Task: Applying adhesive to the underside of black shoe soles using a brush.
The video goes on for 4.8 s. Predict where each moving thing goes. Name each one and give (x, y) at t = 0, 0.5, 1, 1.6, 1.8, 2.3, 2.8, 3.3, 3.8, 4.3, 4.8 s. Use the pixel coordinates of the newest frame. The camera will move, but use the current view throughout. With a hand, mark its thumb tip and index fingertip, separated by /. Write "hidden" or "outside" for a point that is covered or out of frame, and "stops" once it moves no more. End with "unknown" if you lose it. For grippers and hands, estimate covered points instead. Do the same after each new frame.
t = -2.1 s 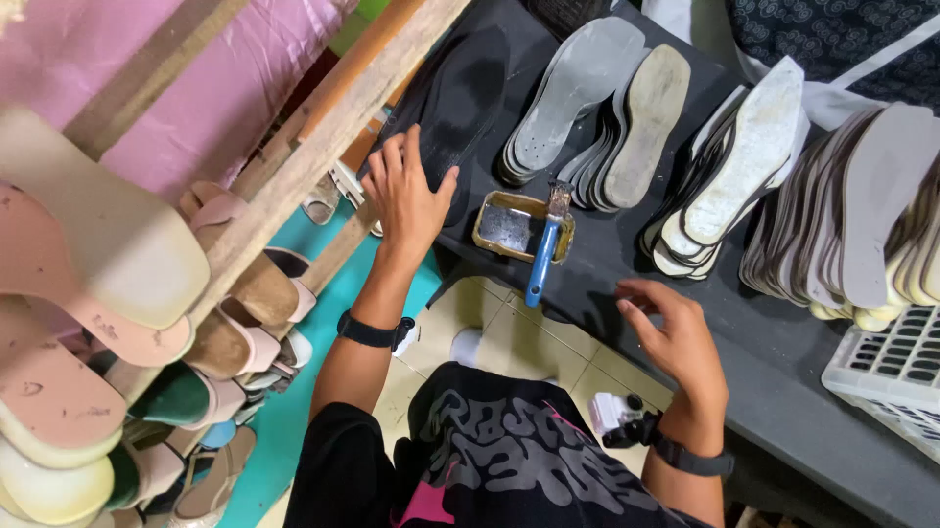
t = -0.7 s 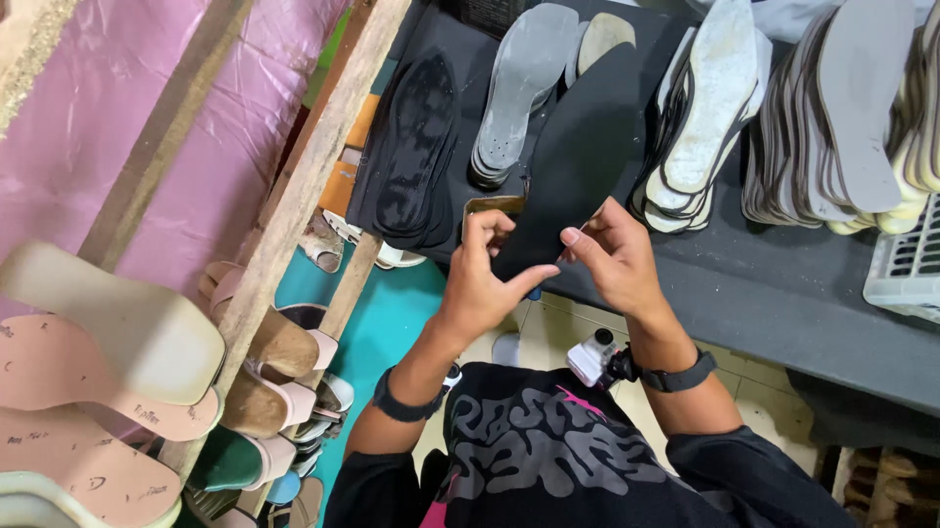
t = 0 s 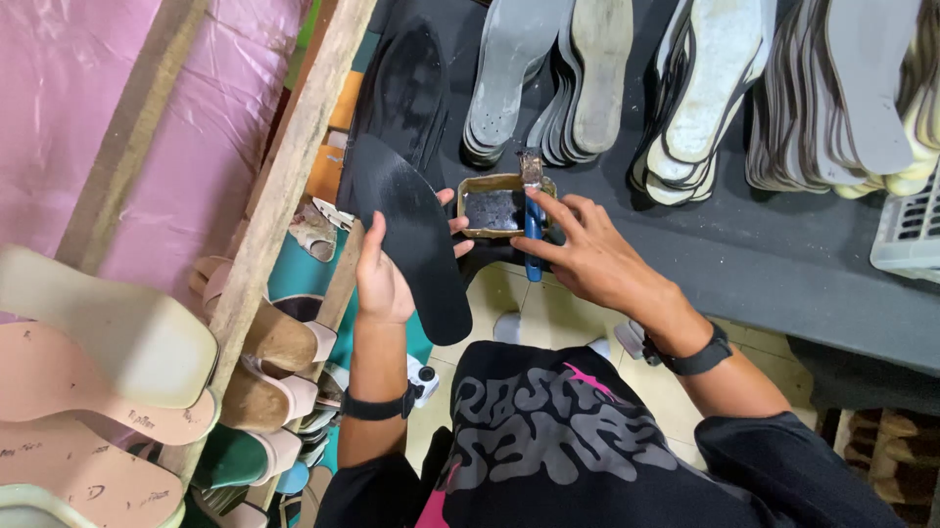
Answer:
black shoe sole: (416, 235) (408, 242) (407, 250) (431, 250) (455, 244) (507, 253) (503, 238) (519, 253) (522, 256) (529, 248) (535, 235)
blue-handled brush: (532, 214) (558, 191) (540, 233) (588, 220) (606, 217) (547, 223) (542, 287) (571, 223) (615, 247) (575, 308) (592, 253)
left hand: (376, 210)/(431, 187) (373, 219)/(429, 202) (348, 229)/(425, 204) (371, 223)/(448, 203) (404, 218)/(482, 205) (470, 219)/(525, 209) (422, 210)/(525, 191) (471, 209)/(546, 211) (476, 200)/(550, 199) (487, 197)/(551, 191) (497, 184)/(564, 191)
right hand: (561, 269)/(516, 240) (549, 217)/(548, 205) (528, 246)/(527, 229) (583, 224)/(588, 214) (604, 227)/(619, 210) (541, 234)/(545, 222) (543, 298)/(547, 288) (575, 248)/(577, 226) (612, 259)/(617, 249) (585, 332)/(578, 311) (600, 269)/(600, 256)

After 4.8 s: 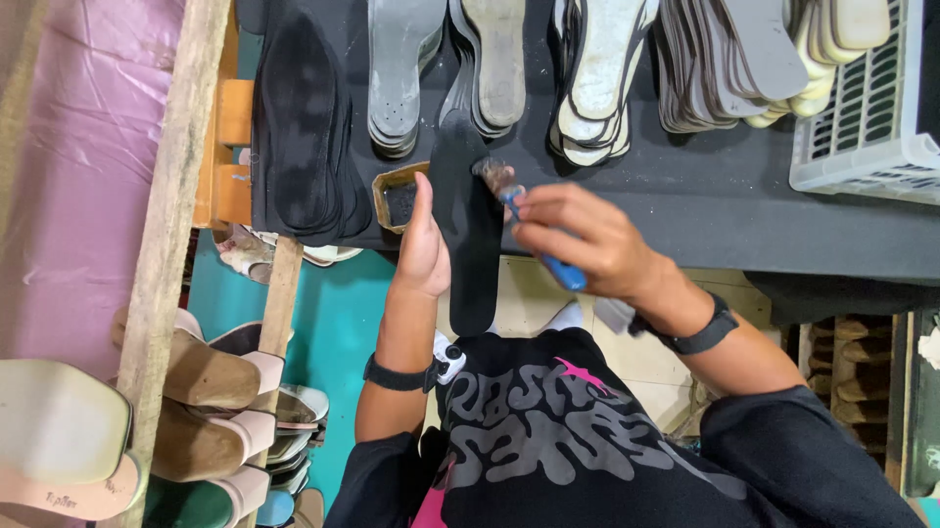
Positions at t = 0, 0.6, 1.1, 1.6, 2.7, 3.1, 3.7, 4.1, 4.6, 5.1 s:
black shoe sole: (468, 217) (464, 196) (442, 187) (452, 211) (467, 173) (498, 178) (480, 157) (493, 158) (494, 164) (456, 163)
blue-handled brush: (529, 224) (564, 231) (544, 297) (495, 215) (533, 287) (579, 164) (539, 270) (544, 197) (540, 248) (500, 329)
left hand: (419, 172)/(490, 166) (400, 145)/(486, 128) (376, 144)/(457, 128) (401, 161)/(470, 148) (403, 105)/(494, 110) (449, 97)/(545, 119) (434, 79)/(514, 88) (459, 79)/(535, 92) (455, 93)/(530, 101) (409, 94)/(485, 96)
right hand: (530, 241)/(523, 228) (551, 241)/(556, 234) (531, 315)/(530, 309) (480, 233)/(474, 224) (531, 306)/(519, 298) (569, 175)/(580, 161) (536, 296)/(536, 289) (543, 223)/(544, 204) (532, 269)/(535, 256) (500, 361)/(498, 346)

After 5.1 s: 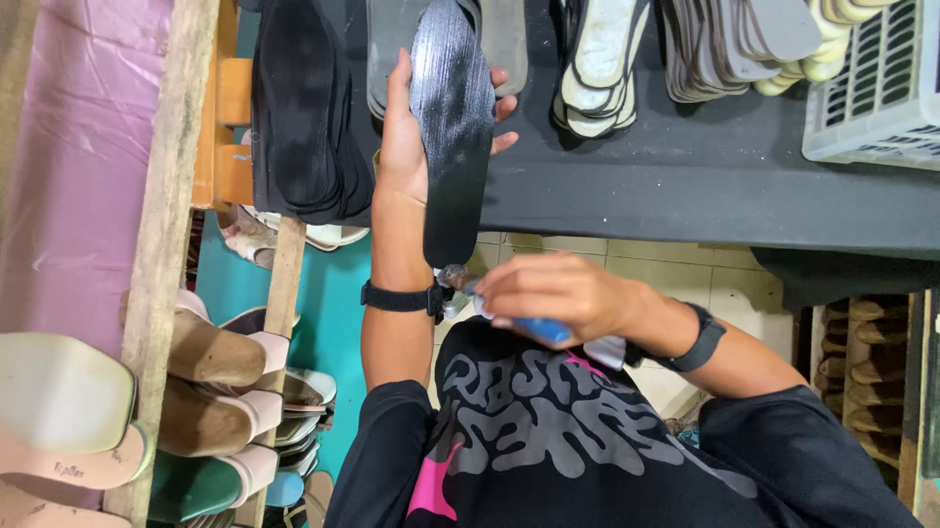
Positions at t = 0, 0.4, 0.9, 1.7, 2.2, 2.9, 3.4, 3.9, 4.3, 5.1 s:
black shoe sole: (452, 129) (438, 122) (329, 169) (505, 185) (744, 225) outside outside outside outside outside
blue-handled brush: (504, 305) (509, 268) (467, 153) (449, 165) (441, 171) stops
left hand: (400, 55)/(481, 56) (371, 53)/(455, 47) (228, 123)/(315, 93) (486, 98)/(569, 103) (865, 135)/(887, 181) outside unknown
right hand: (497, 327)/(495, 311) (502, 283)/(498, 273) (452, 168)/(442, 154) (602, 202)/(602, 161) outside outside outside outside outside outside

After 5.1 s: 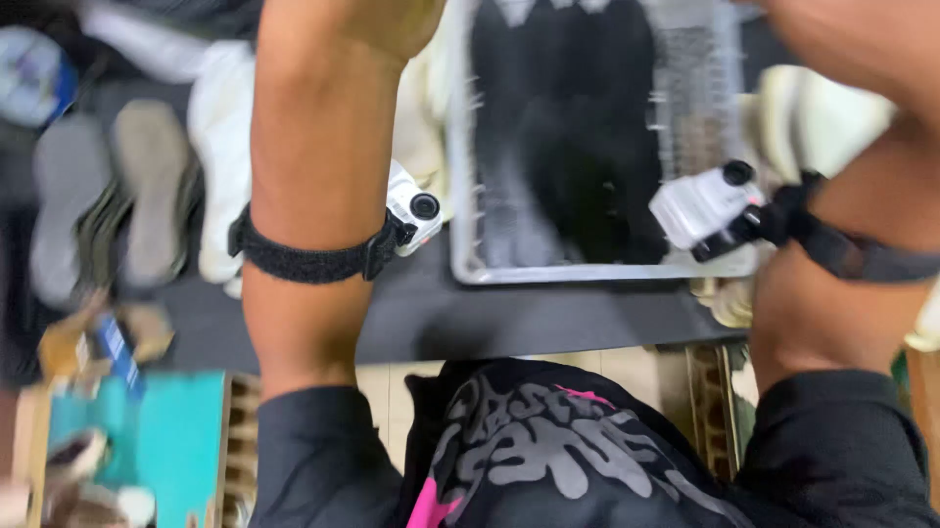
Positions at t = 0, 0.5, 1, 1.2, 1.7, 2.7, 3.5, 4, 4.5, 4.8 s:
black shoe sole: outside outside outside outside (3, 300) outside (66, 354) (198, 331) (269, 330) (280, 323)
blue-handled brush: (115, 345) (115, 345) (115, 345) (115, 345) (115, 345) (119, 333) (241, 298) (263, 318) (289, 308) (284, 339)
right hand: (813, 27)/(802, 22) (448, 344)/(414, 295) (203, 366)/(199, 346) (115, 384)/(108, 363) (29, 410)/(8, 385) (73, 398)/(48, 385) (172, 333)/(177, 308) (184, 374)/(202, 357) (215, 350)/(198, 343) (228, 381)/(199, 385)

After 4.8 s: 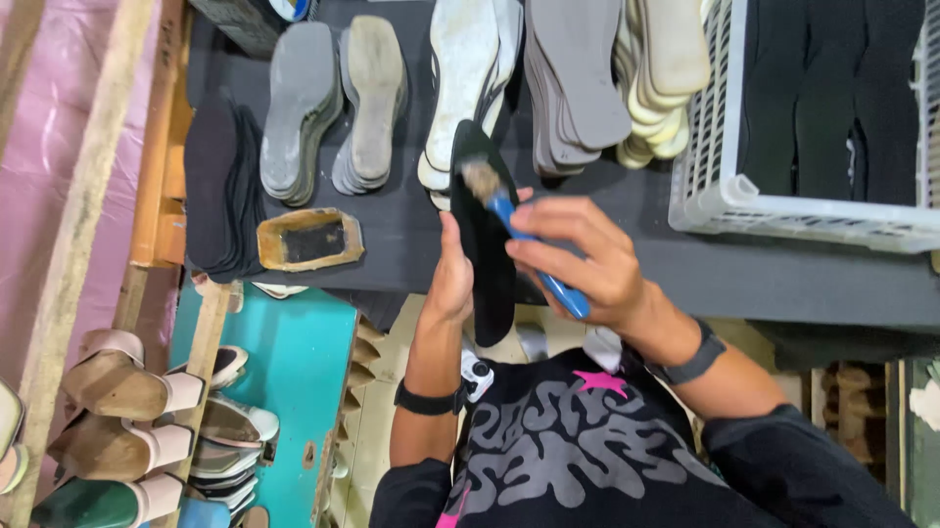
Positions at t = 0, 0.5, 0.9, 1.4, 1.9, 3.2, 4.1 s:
black shoe sole: (483, 232) (484, 231) (488, 227) (460, 222) (492, 226) (500, 206) (496, 217)
blue-handled brush: (523, 238) (568, 219) (574, 154) (508, 256) (538, 197) (586, 225) (543, 231)
left hand: (443, 210)/(512, 195) (427, 207)/(513, 191) (436, 206)/(514, 190) (403, 196)/(487, 181) (448, 195)/(519, 188) (449, 158)/(529, 162) (452, 170)/(526, 171)
right hand: (517, 252)/(515, 243) (574, 216)/(577, 196) (550, 177)/(569, 150) (491, 289)/(500, 256) (528, 207)/(541, 188) (567, 243)/(575, 227) (539, 237)/(541, 226)

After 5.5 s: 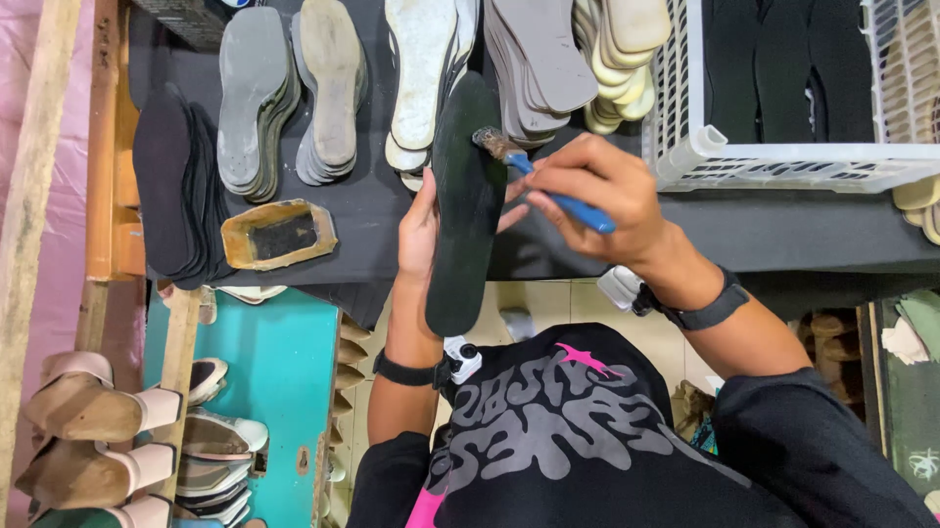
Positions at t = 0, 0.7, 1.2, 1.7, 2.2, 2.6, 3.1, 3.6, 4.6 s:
black shoe sole: (466, 198) (460, 169) (453, 163) (438, 148) (453, 143) (451, 158) (366, 172) (229, 171) (91, 253)
blue-handled brush: (543, 180) (536, 171) (509, 241) (499, 311) (531, 288) (555, 227) (476, 245) (307, 297) (167, 227)
left hand: (426, 167)/(485, 142) (420, 148)/(480, 119) (411, 142)/(471, 111) (395, 129)/(454, 92) (411, 120)/(471, 80) (402, 127)/(463, 84) (308, 151)/(363, 98) (168, 160)/(211, 102) (42, 257)/(68, 202)
right hand: (530, 198)/(532, 182) (524, 189)/(526, 177) (503, 248)/(504, 238) (496, 332)/(494, 313) (526, 292)/(528, 279) (537, 238)/(544, 230) (456, 258)/(460, 251) (304, 321)/(298, 310) (174, 238)/(151, 229)

